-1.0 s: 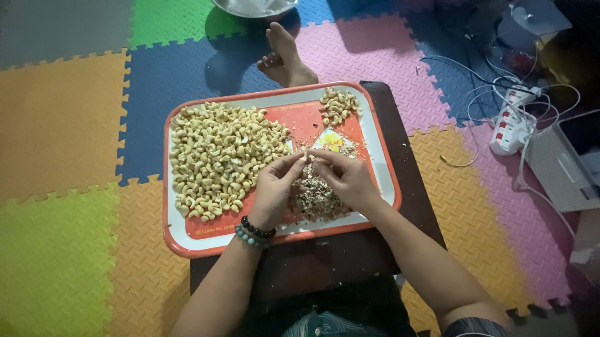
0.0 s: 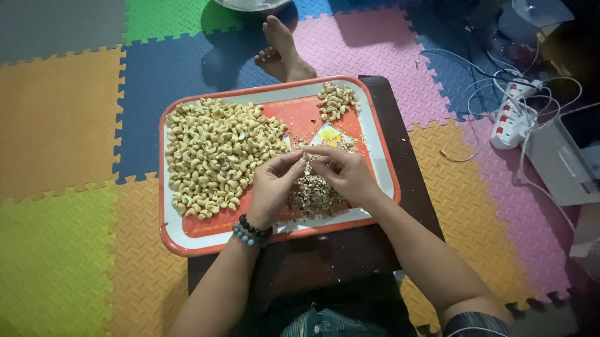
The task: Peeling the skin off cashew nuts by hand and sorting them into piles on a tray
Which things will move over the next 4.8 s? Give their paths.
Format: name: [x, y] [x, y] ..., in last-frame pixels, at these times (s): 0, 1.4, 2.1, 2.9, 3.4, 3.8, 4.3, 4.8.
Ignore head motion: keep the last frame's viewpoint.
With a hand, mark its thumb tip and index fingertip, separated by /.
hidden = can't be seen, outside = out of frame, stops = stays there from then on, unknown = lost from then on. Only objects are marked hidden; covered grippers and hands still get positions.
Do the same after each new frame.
left hand: [303, 163]/[301, 156] [243, 153]/[234, 131] [297, 152]/[301, 152] [305, 162]/[299, 160] [307, 163]/[302, 163] [308, 165]/[303, 164] [308, 166]/[303, 166] [303, 160]/[305, 152]
right hand: [314, 163]/[307, 149] [325, 155]/[319, 148] [334, 143]/[329, 137] [320, 165]/[313, 150] [317, 165]/[311, 153] [317, 167]/[312, 155] [319, 162]/[313, 157] [319, 161]/[312, 154]

